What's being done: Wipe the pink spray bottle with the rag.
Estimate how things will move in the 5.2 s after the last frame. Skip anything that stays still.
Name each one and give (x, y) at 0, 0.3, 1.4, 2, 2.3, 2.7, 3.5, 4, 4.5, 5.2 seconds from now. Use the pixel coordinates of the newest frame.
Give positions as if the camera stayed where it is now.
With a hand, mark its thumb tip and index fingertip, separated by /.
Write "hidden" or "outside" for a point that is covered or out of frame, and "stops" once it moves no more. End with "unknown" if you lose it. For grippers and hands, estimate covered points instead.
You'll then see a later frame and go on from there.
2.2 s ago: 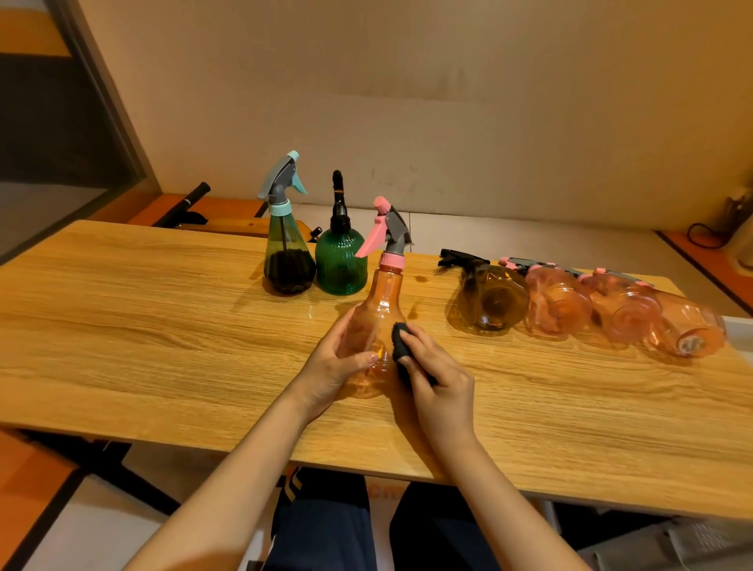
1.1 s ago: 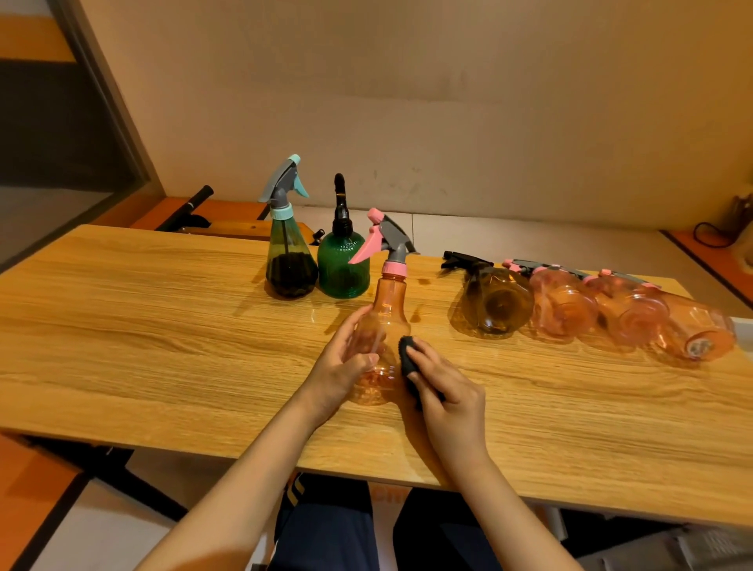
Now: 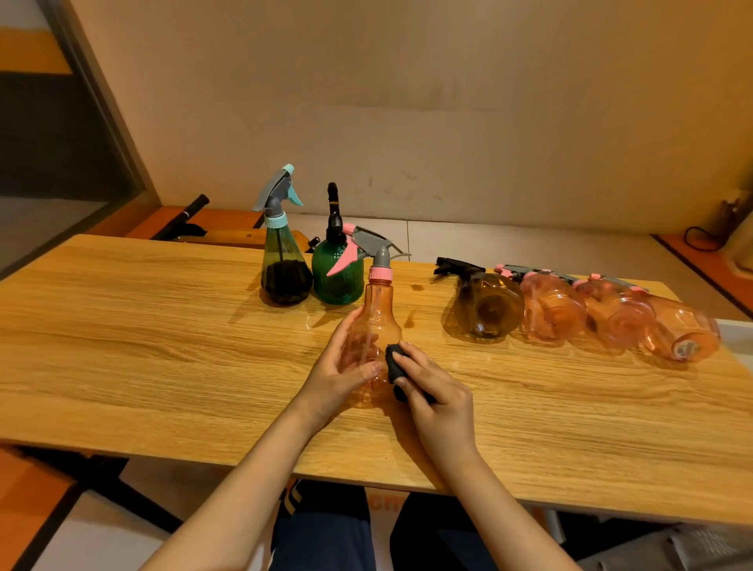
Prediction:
pink spray bottle: (375, 333) (377, 335) (361, 329) (373, 331) (378, 334) (381, 336) (372, 335) stops
dark rag: (397, 370) (399, 317) (391, 370) (397, 370) (401, 357) (409, 316) (398, 373) (399, 374) (397, 364) (401, 336)
left hand: (384, 367)/(369, 313) (387, 377)/(371, 316) (368, 356)/(357, 311) (383, 360)/(366, 314) (384, 376)/(373, 320) (387, 381)/(377, 322) (381, 362)/(363, 318) (384, 362)/(363, 327) (376, 364)/(362, 319) (378, 370)/(365, 321)
right hand: (397, 375)/(399, 345) (401, 320)/(405, 289) (387, 381)/(396, 345) (391, 380)/(400, 346) (397, 367)/(404, 331) (404, 322)/(416, 290) (395, 380)/(402, 348) (394, 386)/(402, 351) (390, 375)/(397, 339) (394, 339)/(399, 310)

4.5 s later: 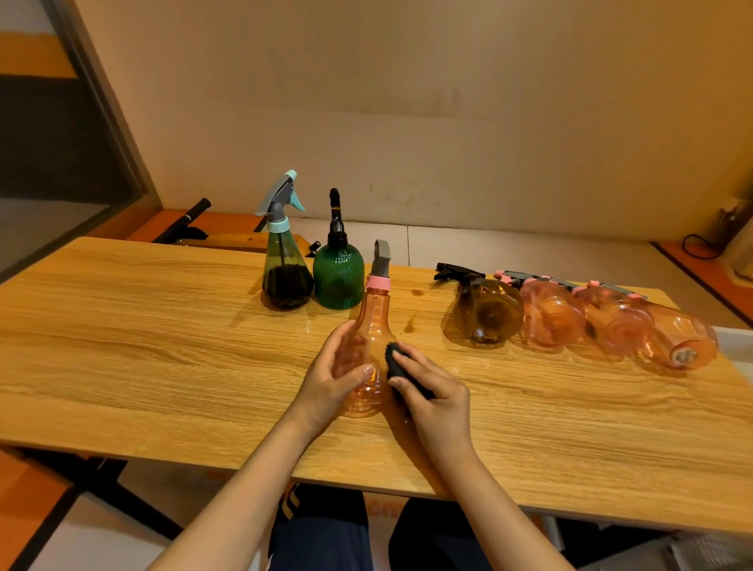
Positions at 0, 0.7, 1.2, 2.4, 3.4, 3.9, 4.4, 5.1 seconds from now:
dark rag: (398, 369) (401, 341) (396, 378) (391, 383) (399, 347) (389, 382) (390, 384) (393, 372)
left hand: (376, 369)/(362, 324) (378, 375)/(366, 326) (385, 370)/(368, 328) (374, 365)/(362, 328) (381, 382)/(366, 327) (359, 365)/(354, 327) (372, 364)/(365, 328) (377, 383)/(367, 332)
right hand: (390, 380)/(398, 344) (394, 344)/(400, 315) (391, 386)/(395, 356) (385, 392)/(393, 358) (395, 350)/(402, 316) (384, 394)/(380, 364) (385, 392)/(388, 354) (389, 378)/(396, 344)

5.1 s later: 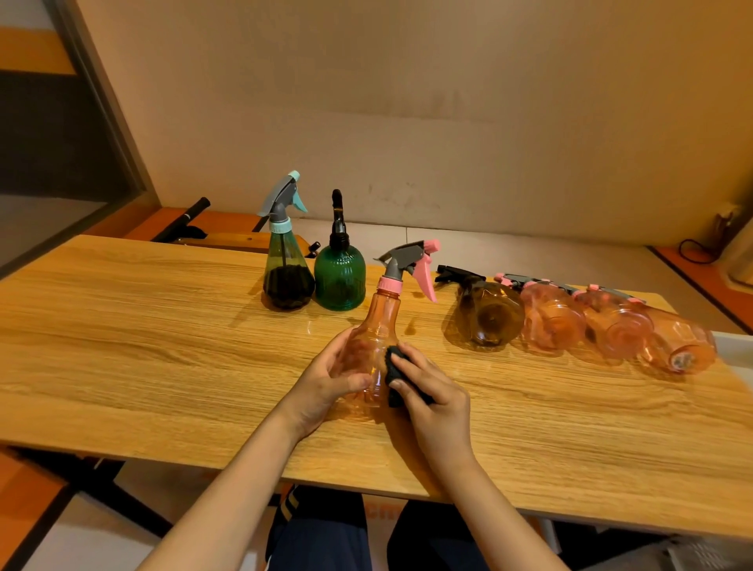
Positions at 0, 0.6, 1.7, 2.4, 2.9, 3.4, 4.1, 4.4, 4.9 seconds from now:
pink spray bottle: (375, 341) (377, 344) (366, 344) (360, 352) (350, 344) (324, 345) (334, 362) (338, 355) (344, 363)
dark rag: (395, 374) (404, 341) (392, 380) (386, 331) (385, 376) (390, 384) (395, 373) (402, 371) (405, 376)
left hand: (379, 384)/(369, 333) (377, 388)/(372, 336) (379, 373)/(365, 341) (372, 387)/(367, 349) (360, 369)/(355, 345) (353, 337)/(312, 341) (368, 358)/(352, 324) (362, 386)/(366, 328) (381, 357)/(372, 340)
right hand: (391, 380)/(398, 346) (399, 338)/(406, 307) (394, 389)/(388, 353) (388, 335)/(390, 297) (388, 384)/(385, 347) (392, 386)/(391, 351) (388, 390)/(396, 341) (394, 385)/(404, 341) (395, 383)/(405, 348)

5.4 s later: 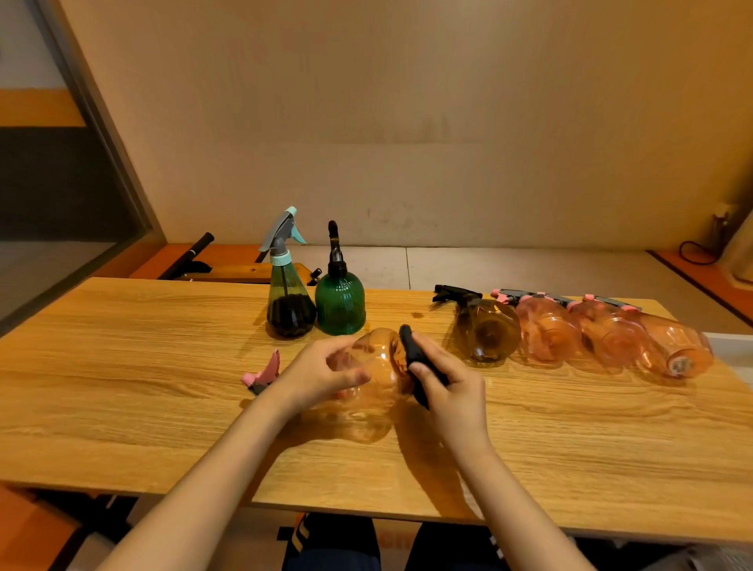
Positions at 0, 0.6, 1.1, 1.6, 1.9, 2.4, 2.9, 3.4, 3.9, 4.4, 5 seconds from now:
pink spray bottle: (349, 369) (349, 354) (349, 362) (358, 368) (363, 384) (354, 388) (340, 402) (339, 373) (375, 382) (372, 382) (372, 390)
dark rag: (415, 360) (393, 339) (406, 349) (425, 374) (435, 372) (422, 380) (403, 385) (404, 390) (392, 341) (390, 341) (391, 350)
left hand: (379, 375)/(378, 346) (363, 347)/(371, 328) (366, 359)/(373, 340) (374, 368)/(377, 346) (392, 394)/(393, 357) (369, 412)/(384, 347) (343, 385)/(303, 361) (362, 393)/(315, 361) (396, 408)/(363, 354) (383, 410)/(364, 354) (396, 392)/(385, 354)
right hand: (408, 366)/(412, 330) (399, 355)/(399, 313) (405, 355)/(405, 317) (425, 367)/(421, 334) (435, 361)/(434, 330) (417, 369)/(411, 341) (396, 375)/(384, 355) (400, 384)/(391, 361) (404, 354)/(390, 322) (402, 355)/(389, 321) (399, 356)/(398, 320)

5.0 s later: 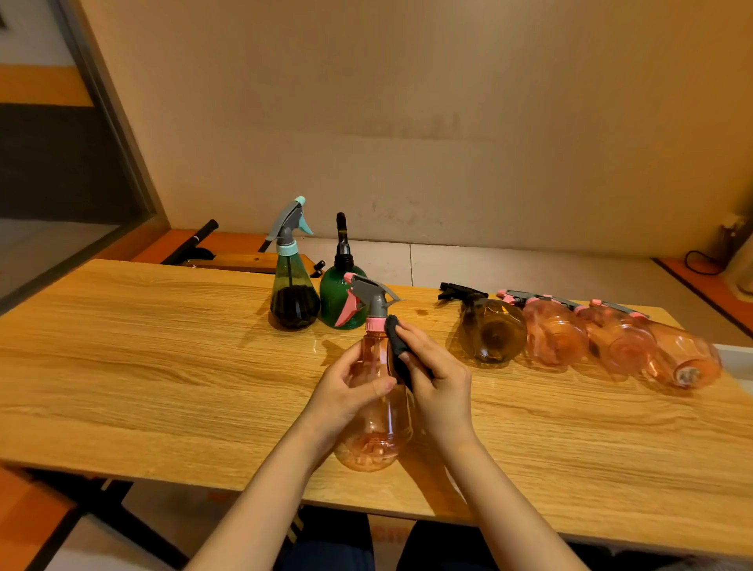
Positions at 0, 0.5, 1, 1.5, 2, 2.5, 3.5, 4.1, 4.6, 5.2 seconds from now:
pink spray bottle: (375, 386) (377, 390) (372, 394) (360, 393) (365, 403) (361, 404) (363, 407) (365, 406) (364, 401) (372, 394)
dark rag: (397, 346) (393, 343) (398, 347) (383, 346) (400, 308) (394, 337) (404, 307) (400, 301) (398, 315) (409, 300)
left hand: (400, 389)/(390, 350) (403, 388)/(385, 333) (408, 397)/(380, 327) (379, 379)/(377, 335) (391, 375)/(386, 341) (379, 375)/(383, 341) (385, 383)/(382, 343) (383, 383)/(379, 337) (387, 377)/(387, 347) (390, 380)/(368, 328)
right hand: (404, 353)/(406, 316) (403, 355)/(398, 320) (406, 355)/(406, 317) (392, 361)/(383, 326) (413, 317)/(400, 287) (423, 361)/(388, 327) (415, 324)/(399, 292) (417, 339)/(393, 304) (395, 341)/(363, 320) (425, 320)/(402, 294)

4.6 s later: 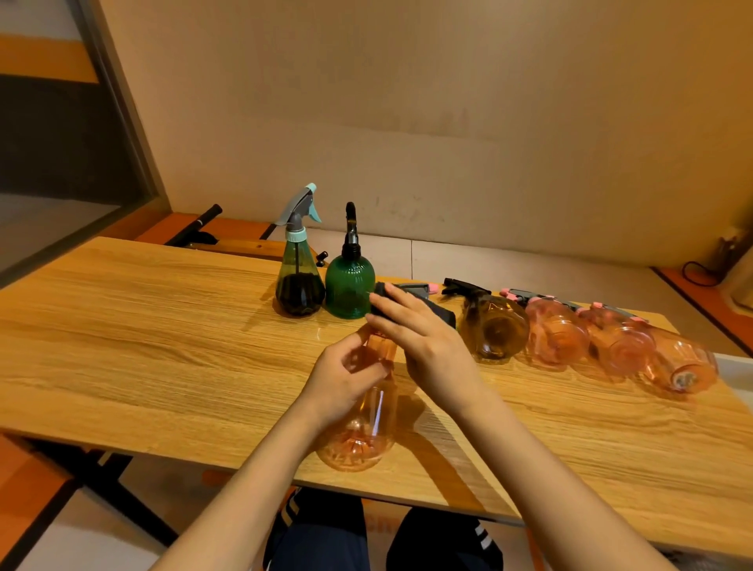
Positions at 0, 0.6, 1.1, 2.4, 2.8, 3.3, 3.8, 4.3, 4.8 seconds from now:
pink spray bottle: (368, 389) (376, 382) (378, 383) (379, 366) (387, 364) (388, 364) (395, 365) stops
dark rag: (406, 305) (418, 291) (408, 298) (435, 352) (443, 354) (463, 327) (424, 296) (399, 287) (424, 283)
left hand: (392, 365)/(392, 337) (394, 369)/(375, 318) (401, 375)/(381, 326) (402, 363)/(378, 328) (403, 367)/(390, 339) (414, 387)/(398, 351) (422, 372)/(406, 336) (422, 376)/(411, 354) (417, 378)/(401, 344)
right hand: (401, 331)/(371, 308) (432, 312)/(411, 285) (420, 313)/(407, 282) (439, 351)/(430, 322) (449, 352)/(440, 322) (469, 324)/(460, 296) (439, 325)/(421, 296) (428, 323)/(396, 294) (437, 305)/(419, 275)

